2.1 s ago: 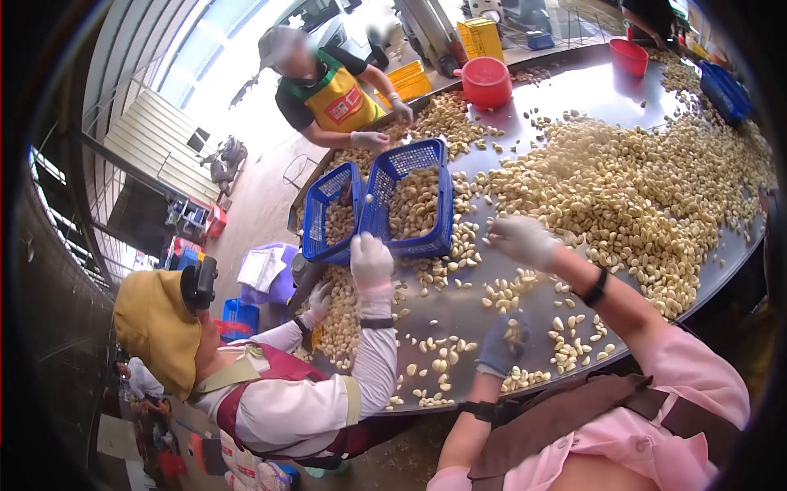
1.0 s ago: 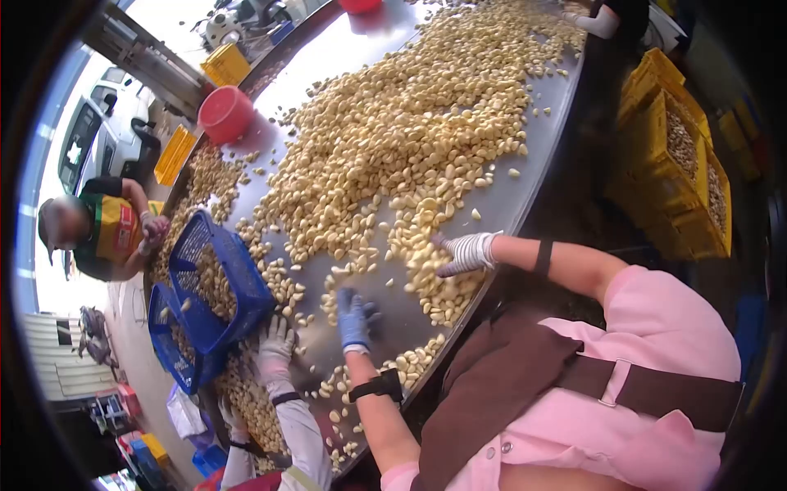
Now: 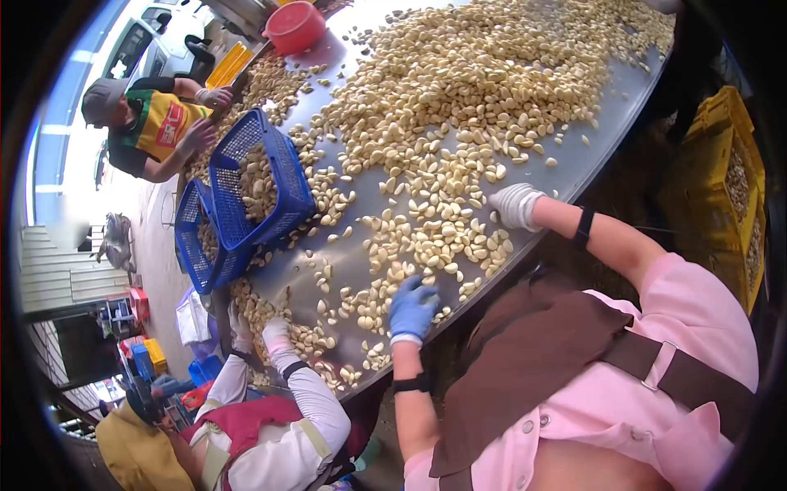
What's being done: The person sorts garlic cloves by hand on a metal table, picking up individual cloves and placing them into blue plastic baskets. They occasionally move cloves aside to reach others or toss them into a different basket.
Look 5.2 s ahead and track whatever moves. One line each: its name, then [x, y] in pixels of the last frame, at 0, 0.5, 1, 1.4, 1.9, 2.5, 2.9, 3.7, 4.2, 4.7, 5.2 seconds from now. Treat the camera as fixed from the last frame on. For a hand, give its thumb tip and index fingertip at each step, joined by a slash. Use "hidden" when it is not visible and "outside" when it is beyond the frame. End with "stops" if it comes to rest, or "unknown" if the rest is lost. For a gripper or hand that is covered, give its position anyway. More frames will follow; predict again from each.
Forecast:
handful of garlic cloves: hidden hidden hidden [383, 277] [378, 287] [384, 288] [385, 311] hidden hidden hidden hidden
garlic clove: hidden hidden hidden hidden hidden hidden hidden hidden [347, 270] [369, 288] hidden
left hand: [431, 298]/[426, 291] [401, 267]/[395, 257] [401, 269]/[394, 259] [382, 279]/[376, 269] [375, 291]/[371, 283] [372, 296]/[371, 288] [375, 297]/[377, 293] [245, 233]/[257, 226] [345, 276]/[340, 264] [354, 284]/[358, 274] [270, 244]/[282, 246]
right hand: [506, 216]/[504, 208] [508, 219]/[505, 209] [449, 212]/[444, 213] [441, 231]/[435, 229] [423, 236]/[422, 232] [418, 219]/[414, 212] [424, 236]/[418, 233] [257, 162]/[260, 175] [351, 200]/[340, 200] [372, 263]/[361, 257] [439, 227]/[433, 222]

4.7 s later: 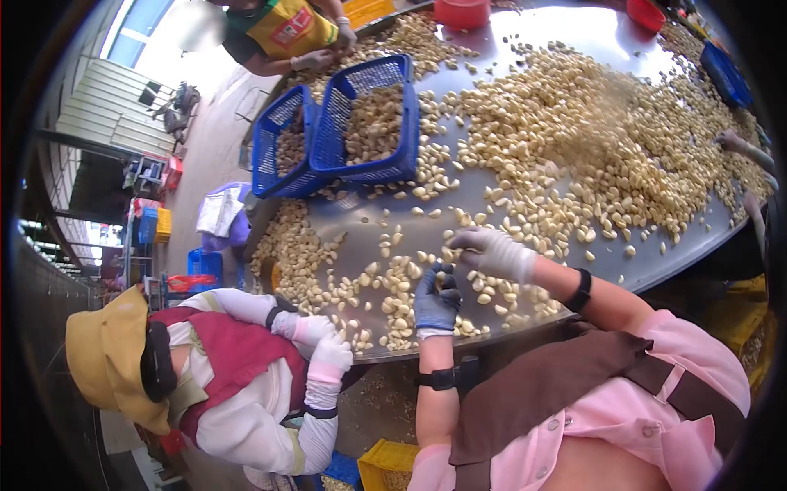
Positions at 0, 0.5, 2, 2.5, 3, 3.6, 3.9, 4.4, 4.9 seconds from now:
left hand: [428, 267]/[435, 259] [379, 190]/[390, 199] [470, 333]/[450, 328] [464, 321]/[456, 321] [369, 324]/[368, 327] [389, 325]/[376, 325] [378, 318]/[377, 315] [400, 301]/[383, 301] [453, 278]/[460, 289]
right hand: [464, 259]/[455, 247] [528, 257]/[524, 249] [537, 296]/[531, 289] [568, 305]/[570, 297] [575, 308]/[584, 306] [573, 302]/[584, 301] [571, 294]/[581, 294] [527, 278]/[529, 262] [483, 294]/[478, 277]

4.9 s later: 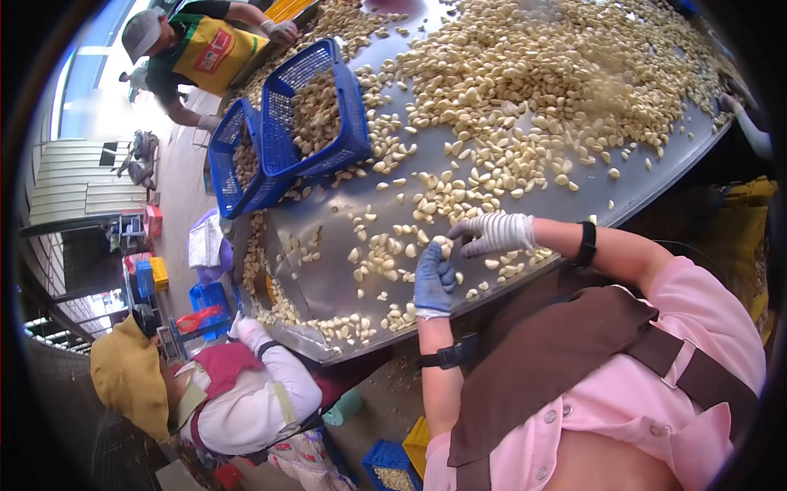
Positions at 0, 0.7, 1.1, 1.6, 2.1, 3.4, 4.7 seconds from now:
large garlic clove: hidden [545, 170] [576, 192] [584, 222] hidden hidden hidden
left hand: [429, 244]/[440, 253] [525, 239]/[516, 229] [483, 217]/[462, 200] [401, 294]/[380, 285] [394, 286]/[388, 286] [553, 229]/[549, 214] [541, 212]/[529, 199]
right hand: [463, 252]/[455, 237] [547, 166]/[538, 176] [579, 183]/[569, 191] [574, 209]/[574, 218] [542, 241]/[550, 237] [569, 232]/[575, 232] [598, 219]/[600, 208]

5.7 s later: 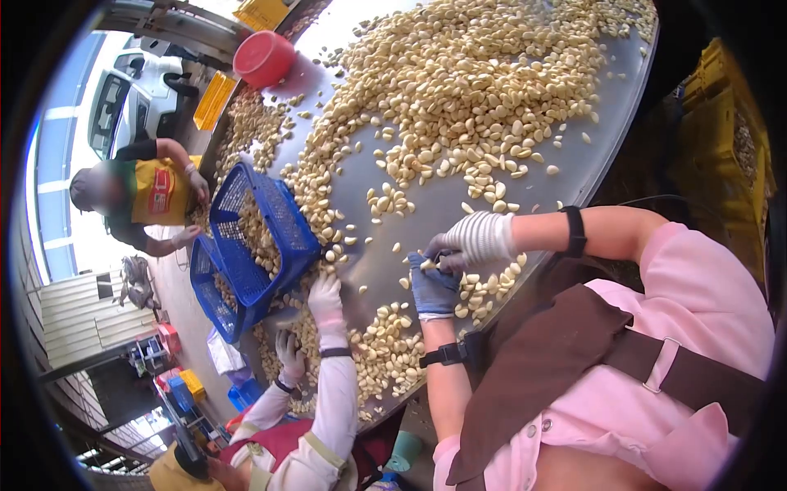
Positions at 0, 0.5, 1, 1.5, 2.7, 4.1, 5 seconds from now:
handful of garlic cloves: [428, 265] hidden hidden hidden [438, 262] [418, 221] hidden
left hand: [417, 253]/[432, 250] [423, 249]/[410, 253] [422, 251]/[415, 256] [441, 266]/[446, 261] [425, 249]/[436, 240] [406, 218]/[406, 214] [392, 318]/[381, 318]
right hand: [454, 258]/[449, 244] [490, 301]/[471, 281] [478, 163]/[473, 156] [473, 161]/[463, 154] [375, 165]/[372, 160] [422, 219]/[417, 216] [433, 245]/[406, 225]

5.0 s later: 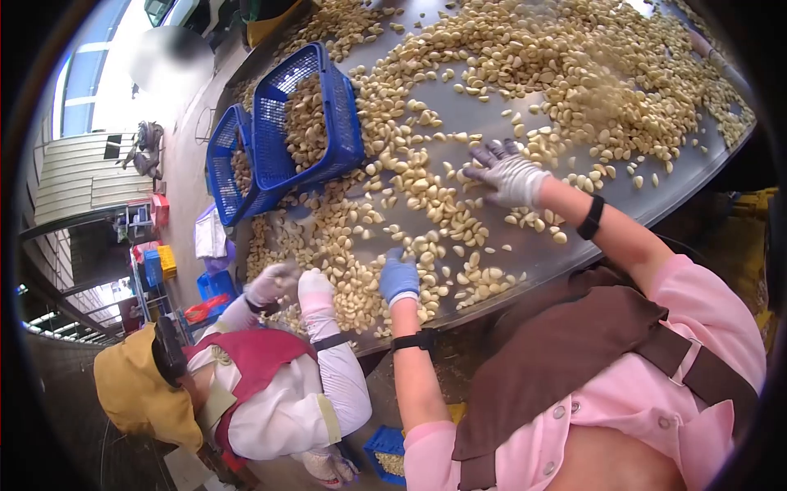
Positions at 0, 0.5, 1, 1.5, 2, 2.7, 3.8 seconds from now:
handful of garlic cloves: hidden hidden [432, 268] hidden hidden hidden [458, 272]
left hand: [411, 256]/[399, 252] [421, 250]/[423, 253] [421, 260]/[431, 248] [466, 235]/[472, 238] [481, 241]/[467, 245] [481, 277]/[481, 274] [449, 248]/[465, 243]
right hand: [490, 201]/[471, 170] [528, 250]/[525, 238] [465, 211]/[458, 204] [488, 231]/[485, 221] [489, 250]/[489, 241] [573, 244]/[579, 237] [499, 198]/[502, 191]

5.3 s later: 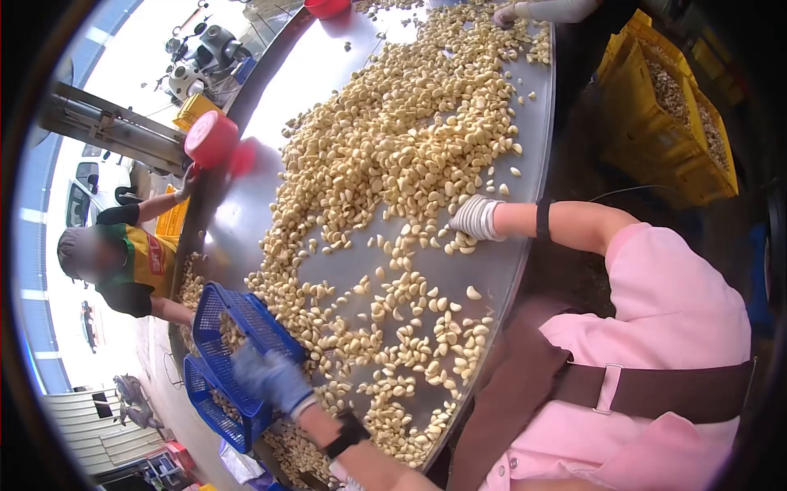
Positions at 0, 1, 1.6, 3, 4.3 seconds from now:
batch of peeled garlic cloves: [418, 196] [413, 168] [414, 276] [400, 342] [400, 342]
left hand: [269, 355]/[252, 343] [403, 183]/[393, 183] [444, 318]/[425, 298] [416, 342]/[405, 333] [375, 368]/[380, 358]
right hand: [464, 230]/[462, 224] [425, 169]/[417, 158] [445, 213]/[440, 210] [437, 293]/[431, 291] [386, 329]/[381, 326]

